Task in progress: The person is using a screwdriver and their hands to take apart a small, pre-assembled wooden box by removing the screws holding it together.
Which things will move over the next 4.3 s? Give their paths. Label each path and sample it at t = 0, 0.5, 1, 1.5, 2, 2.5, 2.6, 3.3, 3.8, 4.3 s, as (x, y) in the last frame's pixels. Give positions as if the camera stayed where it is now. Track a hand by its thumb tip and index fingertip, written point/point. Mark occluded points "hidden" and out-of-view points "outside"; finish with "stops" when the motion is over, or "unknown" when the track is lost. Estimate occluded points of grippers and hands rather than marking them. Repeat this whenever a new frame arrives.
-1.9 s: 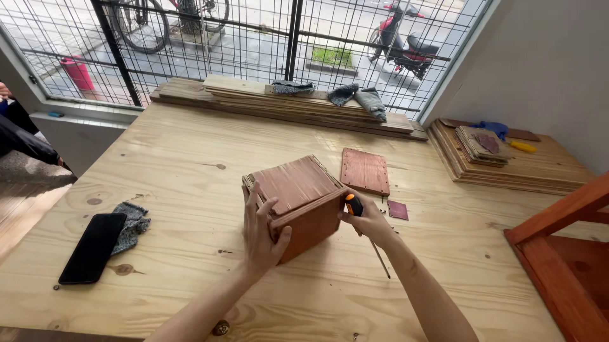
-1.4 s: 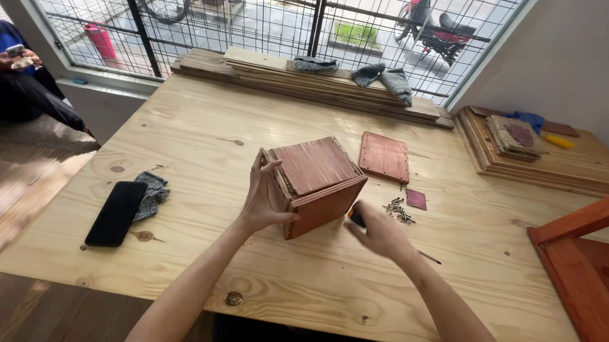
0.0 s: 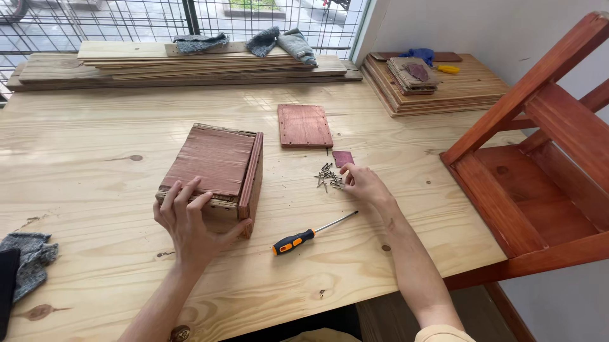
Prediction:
reddish wooden box: (213, 178) (225, 179) (223, 179) (224, 177) (224, 178) (224, 177) (224, 178) (224, 179) (235, 176) (235, 174)
small metal screw: (342, 184) (277, 213) (273, 217) (271, 218) (268, 219) (270, 218) (269, 220) (268, 220) hidden hidden
left hand: (249, 218)/(211, 194) (253, 215)/(234, 193) (252, 214)/(233, 193) (250, 213)/(231, 195) (250, 213)/(230, 195) (250, 212)/(229, 194) (250, 212)/(229, 194) (252, 212)/(229, 195) (247, 215)/(219, 190) (251, 213)/(223, 189)
right hand: (347, 186)/(341, 176) (283, 217)/(280, 211) (277, 218)/(276, 216) (275, 220)/(274, 219) (267, 223)/(269, 221) (275, 220)/(273, 219) (273, 220)/(272, 221) (271, 220)/(274, 228) (258, 227)/(265, 234) (262, 221)/(262, 236)

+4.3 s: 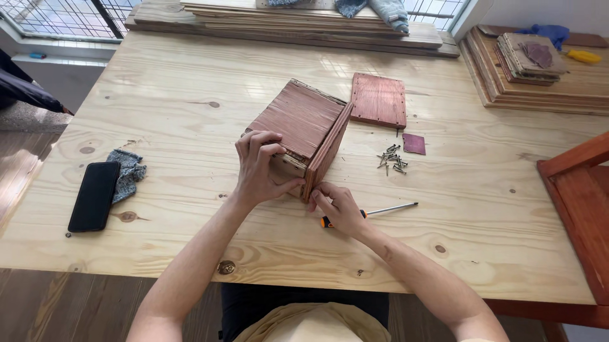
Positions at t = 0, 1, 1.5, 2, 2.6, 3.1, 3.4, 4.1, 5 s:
left hand: (305, 181)/(284, 151) (308, 180)/(287, 151) (312, 181)/(291, 156) (312, 183)/(291, 155) (313, 196)/(324, 171) (315, 196)/(324, 175) (315, 192)/(324, 169) (315, 192)/(324, 166) (310, 190)/(322, 168)
right hand: (313, 191)/(311, 205) (318, 194)/(320, 199) (324, 190)/(323, 197) (324, 191)/(323, 195) (327, 185)/(322, 194) (323, 184)/(320, 192) (325, 183)/(319, 191) (328, 179)/(321, 187) (326, 179)/(322, 192)

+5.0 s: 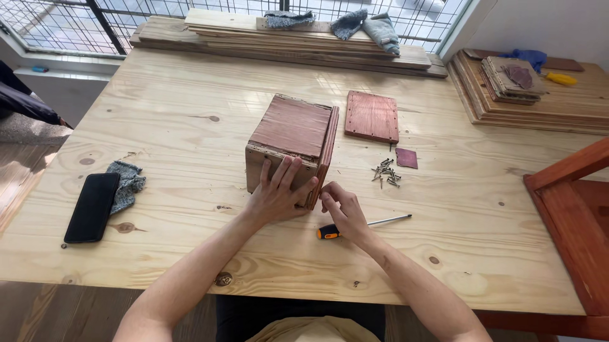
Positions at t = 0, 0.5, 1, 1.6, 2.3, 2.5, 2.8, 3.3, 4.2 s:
reddish wooden box: (291, 148) (291, 148) (288, 149) (284, 149) (271, 142) stops
black and orange screwdriver: (362, 225) (362, 225) (366, 235) (391, 175) (367, 190) (368, 190) (365, 192) (360, 197) (357, 194)
left hand: (309, 201)/(321, 179) (312, 200)/(329, 185) (312, 216)/(320, 186) (310, 195)/(302, 155) (299, 188)/(291, 152) (299, 186)/(291, 152) (298, 186)/(290, 152) (299, 188)/(290, 153) (289, 178)/(257, 143)
right hand: (325, 190)/(321, 203) (320, 208)/(323, 205) (330, 260)/(333, 241) (442, 166)/(434, 162) (385, 192)/(390, 183) (386, 191)/(390, 182) (386, 188)/(384, 187) (391, 188)/(378, 191) (390, 194)/(384, 185)

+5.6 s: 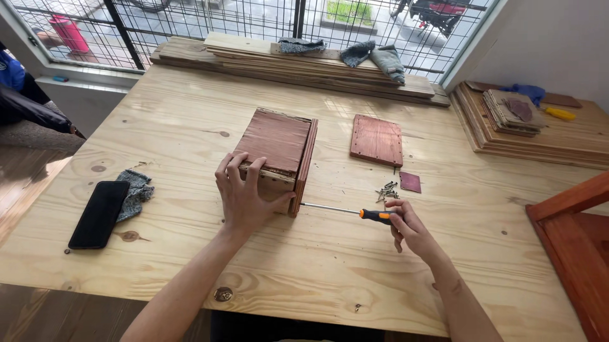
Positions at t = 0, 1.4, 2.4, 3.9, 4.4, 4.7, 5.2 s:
left hand: (293, 194)/(264, 159) (299, 189)/(268, 149) (303, 185)/(278, 148) (301, 186)/(273, 150) stops
right hand: (392, 215)/(386, 206) (395, 213)/(389, 211) (390, 214)/(387, 227) (385, 222)/(380, 217) (386, 220)/(377, 219) (379, 225)/(377, 218) (376, 226)/(373, 226)

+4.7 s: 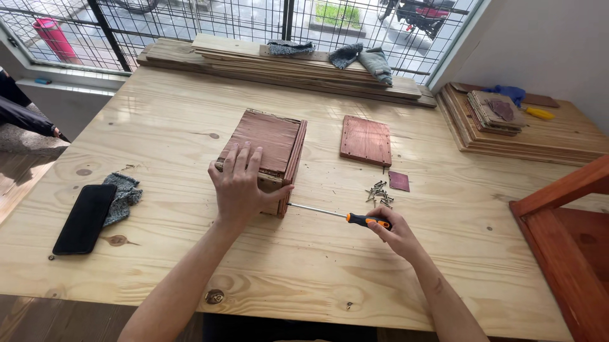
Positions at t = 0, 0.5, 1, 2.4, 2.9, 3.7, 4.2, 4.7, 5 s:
reddish wooden box: (263, 161) (263, 160) (262, 161) (264, 155) (263, 158) (276, 160) stops
black and orange screwdriver: (345, 217) (344, 219) (337, 237) (329, 251) stops
left hand: (290, 187)/(261, 150) (292, 187)/(262, 151) (291, 187)/(260, 150) (293, 190)/(275, 160) (288, 193)/(274, 162) (293, 198)/(287, 164) stops
right hand: (369, 223)/(367, 216) (366, 225)/(363, 224) (359, 237)/(356, 232) (387, 166)/(381, 166) (379, 168)/(378, 168) (303, 199)/(306, 195) (306, 197)/(308, 188) (309, 186)/(306, 205) (308, 189)/(305, 207)

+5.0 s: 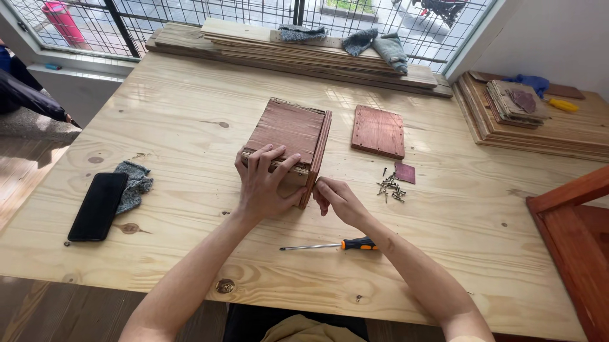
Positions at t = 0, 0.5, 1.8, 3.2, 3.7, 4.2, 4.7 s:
black and orange screwdriver: (340, 244) (340, 244) (340, 244) (340, 244) (340, 244) (375, 197) (380, 192)
left hand: (303, 188)/(300, 155) (303, 189)/(300, 155) (304, 188)/(300, 155) (304, 188)/(300, 155) (310, 190)/(296, 152) (306, 184)/(286, 153) (308, 184)/(286, 153)
right hand: (319, 180)/(316, 198) (319, 184)/(318, 202) (319, 184)/(324, 201) (322, 182)/(318, 191) (343, 237)/(338, 216) (396, 204)/(395, 191) (403, 199)/(404, 190)

